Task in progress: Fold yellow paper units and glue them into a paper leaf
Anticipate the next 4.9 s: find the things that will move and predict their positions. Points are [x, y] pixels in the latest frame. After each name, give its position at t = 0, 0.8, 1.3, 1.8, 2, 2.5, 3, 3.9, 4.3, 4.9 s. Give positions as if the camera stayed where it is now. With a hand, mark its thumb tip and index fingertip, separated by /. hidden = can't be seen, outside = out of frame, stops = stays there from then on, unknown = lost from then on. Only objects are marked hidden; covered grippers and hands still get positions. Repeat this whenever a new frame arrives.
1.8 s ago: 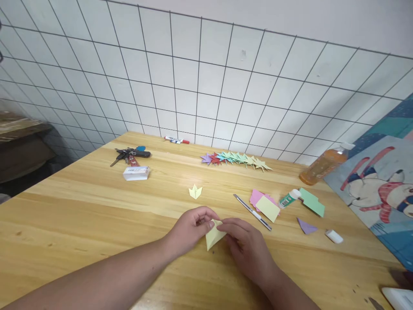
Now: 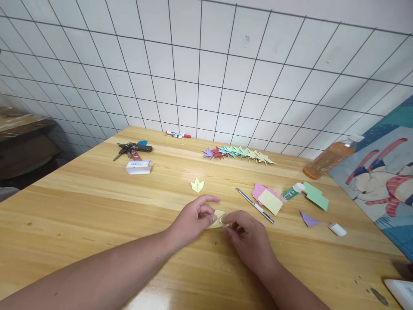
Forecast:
left hand: [219, 217]/[219, 201] [222, 226]/[222, 215] [224, 224]/[223, 206] [222, 227]/[222, 201] [222, 234]/[226, 204] [223, 234]/[223, 228] [225, 222]/[216, 228] [224, 223]/[218, 232] [224, 218]/[220, 225] [225, 223]/[219, 228]
right hand: [228, 226]/[223, 224] [225, 224]/[224, 227] [222, 222]/[222, 213] [222, 225]/[222, 223] [226, 219]/[228, 226] [227, 219]/[229, 223] [229, 222]/[227, 214] [229, 226]/[225, 225] [228, 225]/[223, 223] [224, 220]/[228, 229]

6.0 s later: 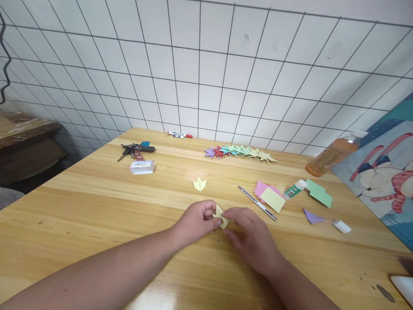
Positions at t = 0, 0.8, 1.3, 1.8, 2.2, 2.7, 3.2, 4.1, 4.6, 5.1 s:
folded yellow paper unit: [221, 216] [221, 218] [219, 215] [220, 215] [220, 217] [219, 217] [219, 215] [228, 231] [225, 221] [294, 208]
left hand: [225, 222]/[222, 219] [227, 223]/[224, 218] [226, 224]/[224, 212] [225, 224]/[225, 211] [224, 221]/[224, 204] [225, 223]/[224, 204] [226, 224]/[224, 201] [227, 237]/[227, 197] [227, 228]/[221, 192] [186, 200]/[200, 184]
right hand: [230, 230]/[223, 216] [232, 225]/[222, 220] [227, 226]/[223, 221] [229, 222]/[224, 224] [226, 219]/[226, 220] [227, 217]/[228, 224] [227, 218]/[231, 225] [226, 219]/[231, 226] [225, 221]/[223, 226] [289, 202]/[285, 193]

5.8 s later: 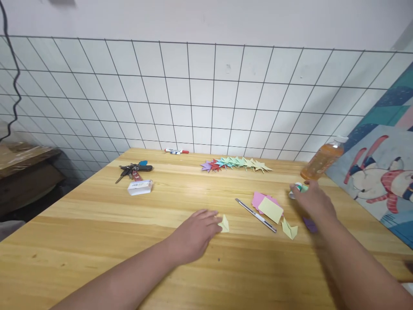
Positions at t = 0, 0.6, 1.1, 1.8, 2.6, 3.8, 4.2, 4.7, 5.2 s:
folded yellow paper unit: [224, 224] [233, 245] [232, 238] stops
green and white glue stick: [299, 189] [274, 197] [271, 215] [266, 243] [307, 207] [241, 230] [238, 224] [239, 220] [245, 226]
green paper square: [292, 208] [272, 212] [256, 252] [261, 262] [291, 208] [288, 205] stops
left hand: [212, 235]/[223, 233] [223, 259]/[234, 255] [228, 268]/[238, 249] [228, 266]/[231, 250] [230, 273]/[240, 247] [237, 287]/[237, 246] stops
right hand: [294, 187]/[306, 185] [280, 190]/[279, 192] [288, 201]/[279, 206] [271, 245]/[270, 253] [297, 199]/[297, 190] [235, 235]/[241, 233] [233, 230]/[239, 230] [233, 225]/[239, 226] [242, 224]/[247, 226]

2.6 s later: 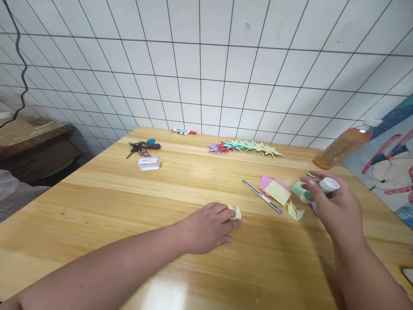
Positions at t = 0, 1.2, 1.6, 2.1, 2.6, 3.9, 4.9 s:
green and white glue stick: [321, 189] [248, 207] [245, 202] [247, 199] [253, 204] [245, 207] [302, 178]
left hand: [233, 242]/[243, 222] [238, 253]/[241, 221] [240, 255]/[240, 223] [240, 256]/[240, 224] [240, 254]/[239, 223] [240, 255]/[239, 222] [241, 249]/[241, 222]
right hand: [309, 182]/[310, 173] [240, 211]/[246, 210] [237, 206]/[243, 207] [238, 202]/[244, 203] [247, 202]/[252, 204] [238, 207]/[245, 209] [302, 180]/[298, 173]

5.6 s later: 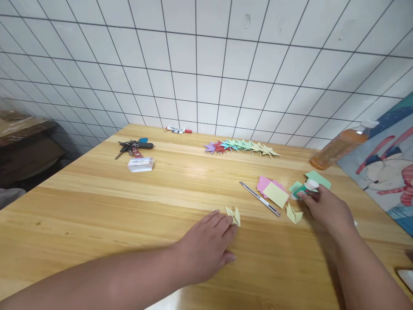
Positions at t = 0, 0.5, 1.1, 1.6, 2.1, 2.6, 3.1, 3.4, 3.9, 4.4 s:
folded yellow paper unit: [294, 214] [286, 213] [274, 211] [245, 218] [242, 218] stops

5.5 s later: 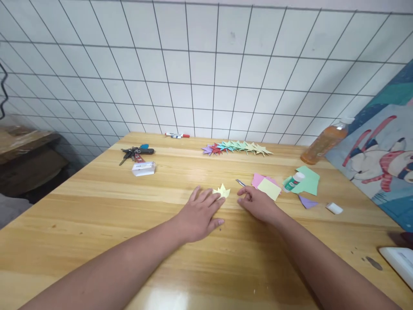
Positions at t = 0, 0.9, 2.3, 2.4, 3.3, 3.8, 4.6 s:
folded yellow paper unit: [224, 191] [221, 191] [208, 178] stops
folded yellow paper unit: [218, 193] [216, 193] [204, 181] stops
yellow paper square: [269, 189] [269, 189] [265, 183] [263, 183] [224, 204] stops
left hand: [223, 220]/[226, 199] [213, 200]/[218, 194] [219, 207]/[225, 208] [220, 204]/[229, 217] [228, 209]/[229, 212] [229, 209]/[224, 204] [227, 207]/[224, 216]
right hand: [240, 198]/[239, 196] [238, 200]/[232, 201] [267, 188]/[268, 197] [263, 188]/[262, 194] [227, 207]/[229, 210] [228, 205]/[227, 209] [230, 204]/[228, 209]

